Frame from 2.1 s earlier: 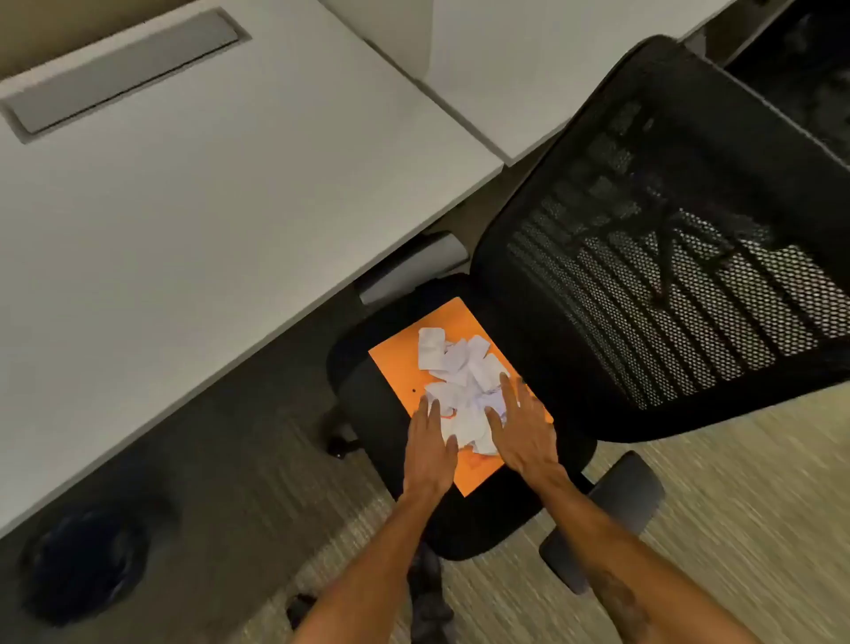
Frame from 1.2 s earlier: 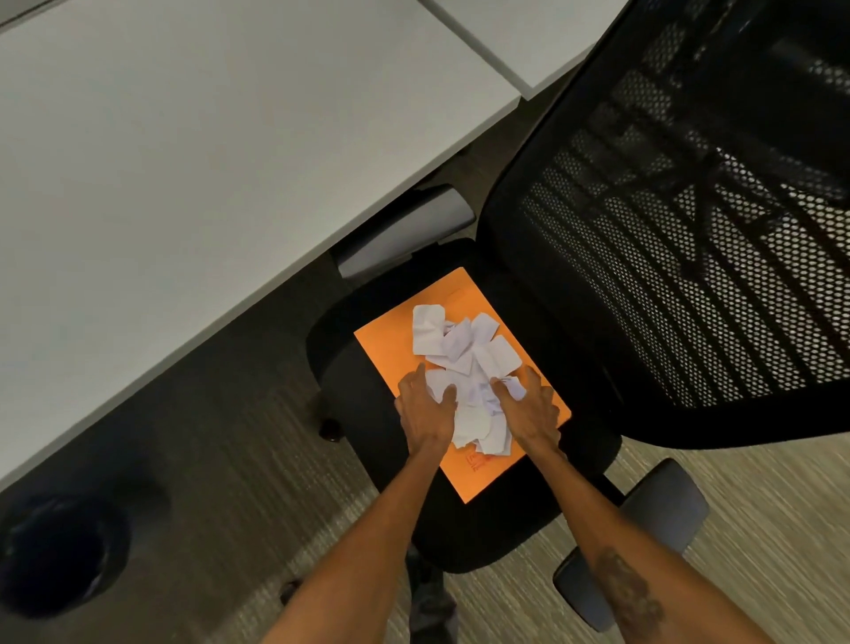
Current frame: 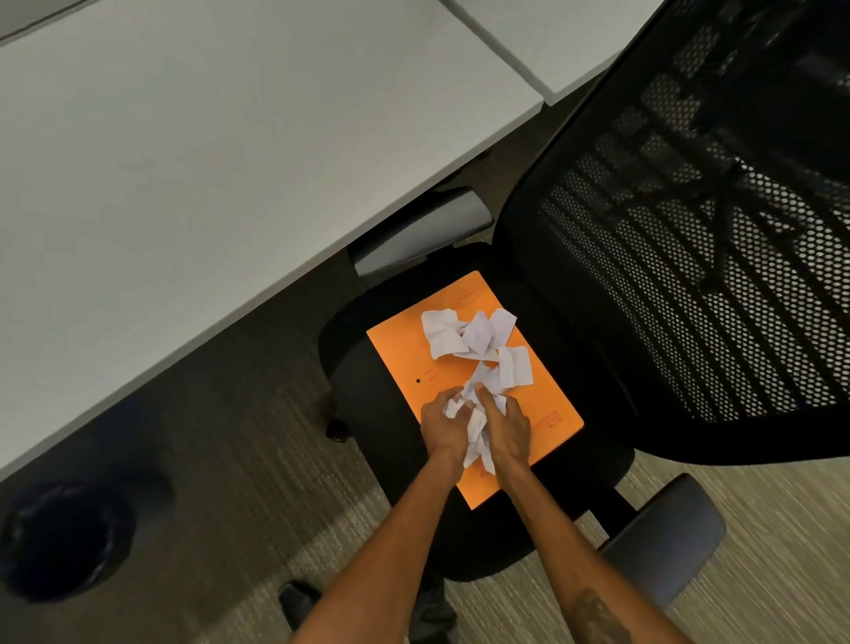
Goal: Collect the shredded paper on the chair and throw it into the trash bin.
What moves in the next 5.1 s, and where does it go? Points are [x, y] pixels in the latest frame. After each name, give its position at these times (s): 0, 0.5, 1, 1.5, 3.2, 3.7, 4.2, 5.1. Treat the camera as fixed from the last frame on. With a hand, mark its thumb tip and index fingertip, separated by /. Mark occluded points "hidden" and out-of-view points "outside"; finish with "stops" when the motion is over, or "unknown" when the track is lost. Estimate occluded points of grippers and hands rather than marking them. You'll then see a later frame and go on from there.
large bunch of white paper scraps: [478, 414] [475, 413] [462, 408] [431, 404] [70, 559] [81, 544] [91, 532] [91, 532]
left hand: [467, 402]/[462, 391] [459, 413]/[461, 408] [442, 416]/[447, 408] [395, 418]/[400, 410] outside unknown
right hand: [480, 386]/[490, 396] [478, 404]/[490, 407] [466, 405]/[476, 407] [417, 407]/[432, 404] outside unknown

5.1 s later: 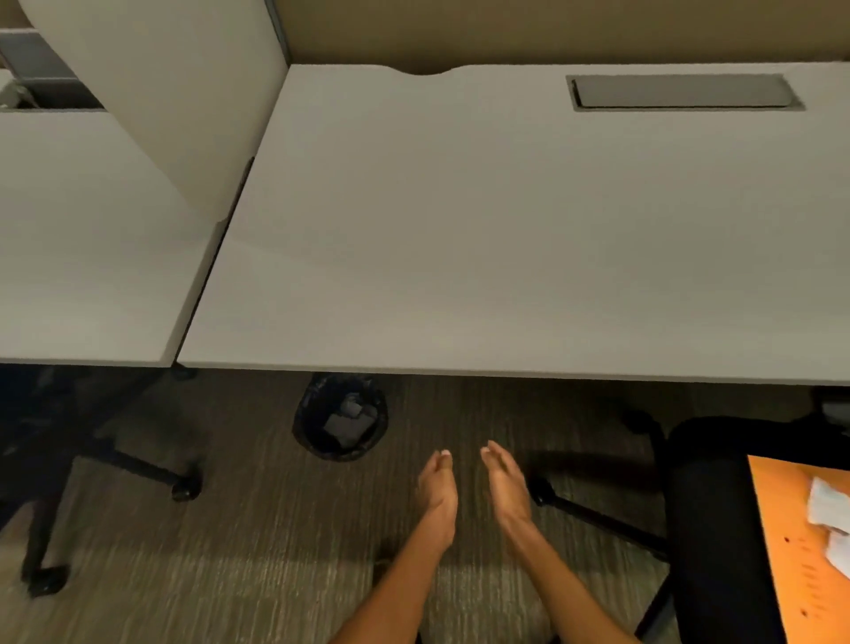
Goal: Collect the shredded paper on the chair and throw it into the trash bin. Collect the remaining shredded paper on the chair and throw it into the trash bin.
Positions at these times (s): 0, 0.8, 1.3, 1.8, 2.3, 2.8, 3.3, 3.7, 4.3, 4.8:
small bunch of white paper scraps: [833, 522] [833, 522] [833, 522] [833, 522] [839, 547] [821, 544] [814, 544] [817, 546] [816, 550] [808, 553]
left hand: [447, 455]/[443, 452] [720, 502]/[683, 456] outside/[849, 528] outside outside outside [845, 566]/outside outside [844, 566]/outside outside
right hand: [480, 451]/[482, 439] [743, 517]/[753, 476] outside outside outside outside outside outside outside [849, 582]/outside

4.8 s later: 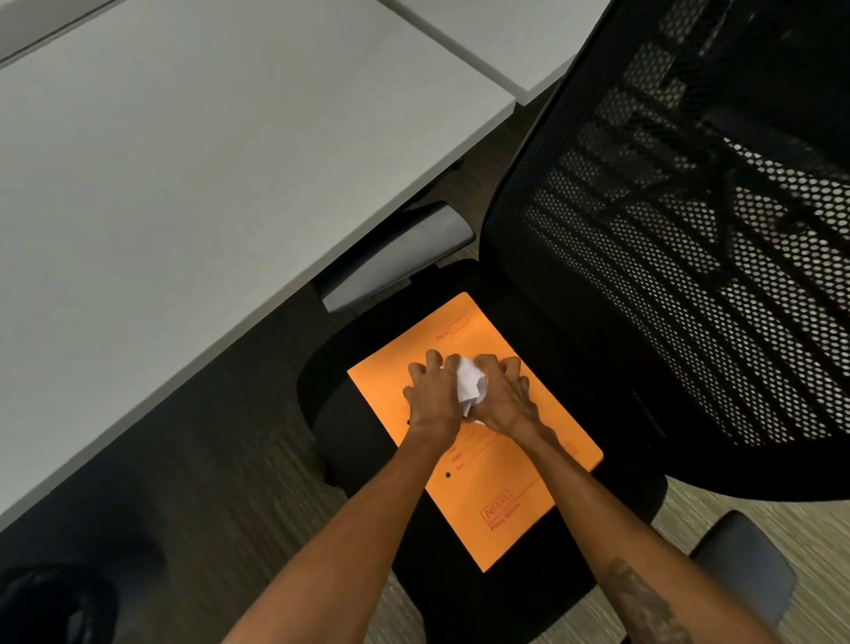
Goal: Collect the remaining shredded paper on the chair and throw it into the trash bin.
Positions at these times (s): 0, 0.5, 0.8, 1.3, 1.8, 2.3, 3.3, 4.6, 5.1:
small bunch of white paper scraps: [469, 384] [462, 380] [444, 385] [418, 407] [461, 388] [401, 391] [123, 557] [41, 604] [72, 617]
left hand: [464, 407]/[457, 360] [456, 397]/[450, 358] [437, 402]/[430, 368] [394, 433]/[390, 399] [448, 411]/[452, 392] [368, 425]/[362, 387] outside outside outside
right hand: [459, 415]/[477, 361] [449, 407]/[456, 357] [431, 399]/[434, 364] [389, 422]/[384, 401] [448, 394]/[441, 380] [366, 402]/[351, 392] outside outside outside

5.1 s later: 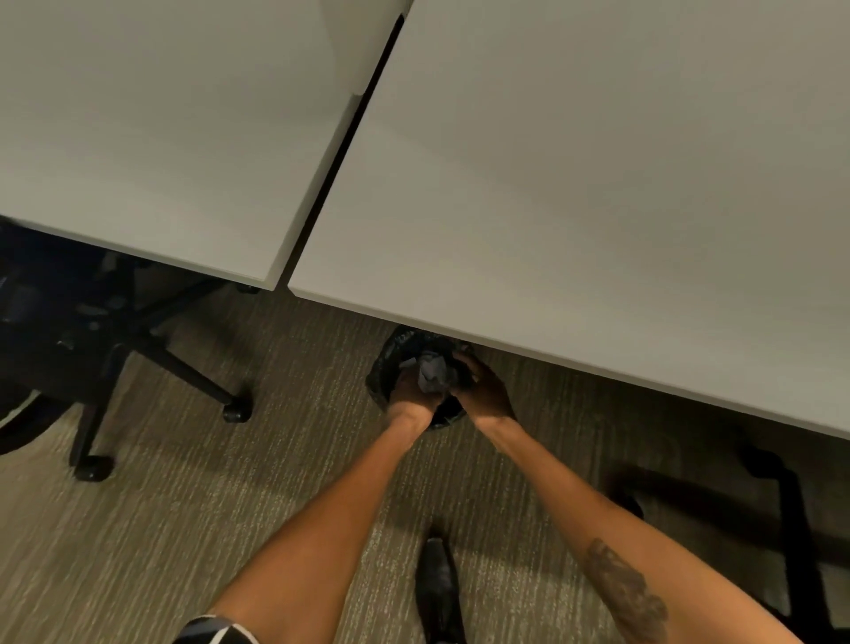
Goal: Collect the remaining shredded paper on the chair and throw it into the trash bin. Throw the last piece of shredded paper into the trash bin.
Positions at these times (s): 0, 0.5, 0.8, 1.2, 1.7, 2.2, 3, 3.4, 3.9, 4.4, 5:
single white paper piece: outside outside outside outside outside outside outside outside outside outside [732, 518]
left hand: [445, 389]/[433, 369] [509, 433]/[494, 419] [619, 475]/[584, 410] [815, 575]/[813, 489] outside outside outside outside outside outside [740, 527]/[742, 521]
right hand: [449, 381]/[453, 352] [545, 428]/[543, 387] [645, 483]/[653, 422] [829, 582]/outside outside outside outside outside outside outside [788, 545]/[784, 520]

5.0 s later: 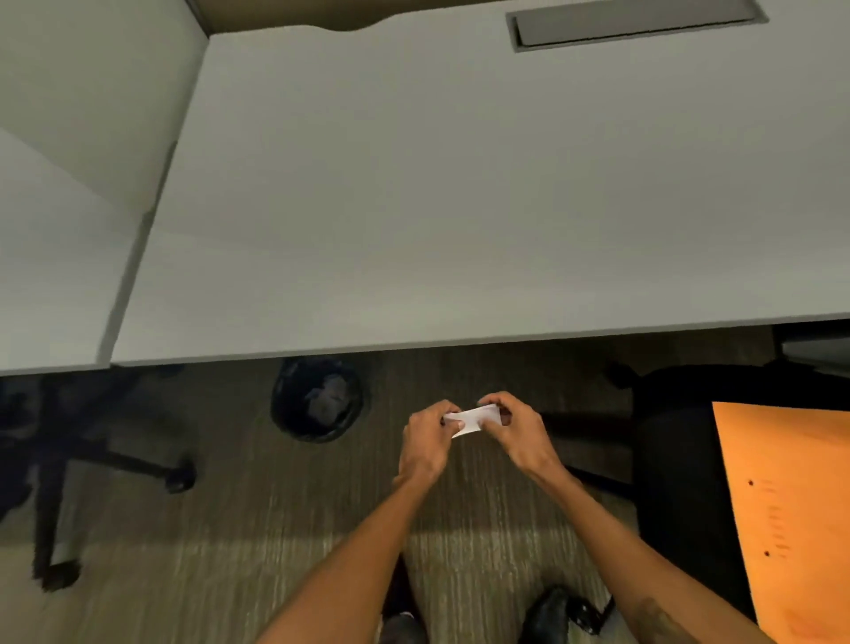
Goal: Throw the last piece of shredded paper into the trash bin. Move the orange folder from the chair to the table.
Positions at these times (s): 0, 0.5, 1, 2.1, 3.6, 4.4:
single white paper piece: [473, 420] [319, 417] [292, 402] hidden hidden hidden
left hand: [457, 422]/[461, 418] [296, 428]/[295, 412] [264, 428]/[261, 419] [278, 421]/[273, 415] [650, 460]/[632, 402] outside/[827, 510]
right hand: [483, 423]/[479, 407] [324, 416]/[323, 406] [292, 400]/[299, 396] [279, 396]/[291, 393] [654, 454]/[674, 405] outside

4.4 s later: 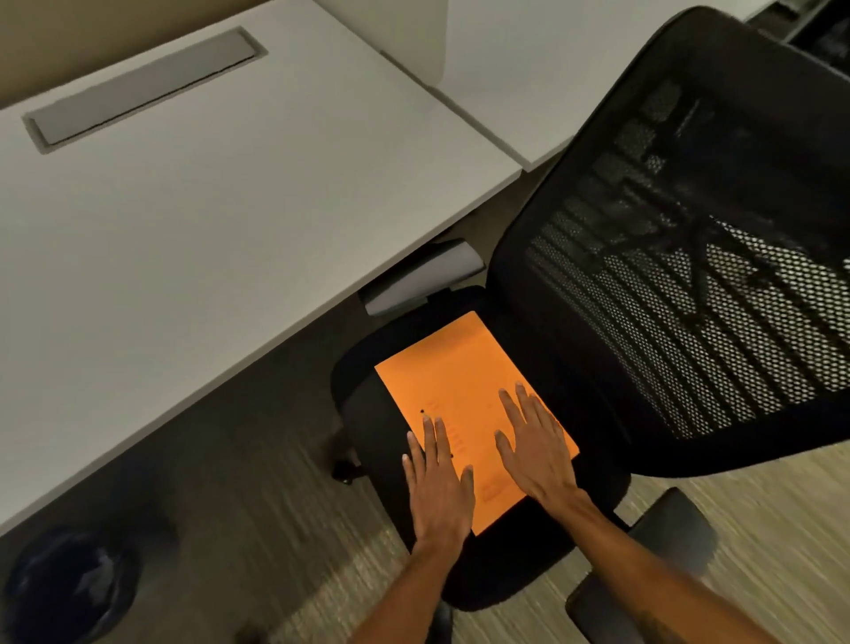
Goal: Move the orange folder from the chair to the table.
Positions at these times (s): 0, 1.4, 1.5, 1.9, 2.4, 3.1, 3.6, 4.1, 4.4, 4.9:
orange folder: [475, 417] [473, 425] [476, 429] [476, 452] [450, 466] [343, 439] [199, 427] [23, 400] outside outside
left hand: [468, 459]/[430, 417] [437, 466]/[410, 449] [432, 467]/[423, 453] [420, 483]/[421, 466] [370, 492]/[373, 477] [251, 499]/[242, 477] [92, 510]/[86, 492] outside outside outside
right hand: [499, 431]/[509, 389] [536, 419]/[549, 408] [541, 421]/[548, 416] [549, 451]/[536, 448] [534, 472]/[520, 468] [440, 429]/[431, 421] [302, 404]/[291, 393] [142, 374]/[135, 359] [59, 364]/[25, 352] outside

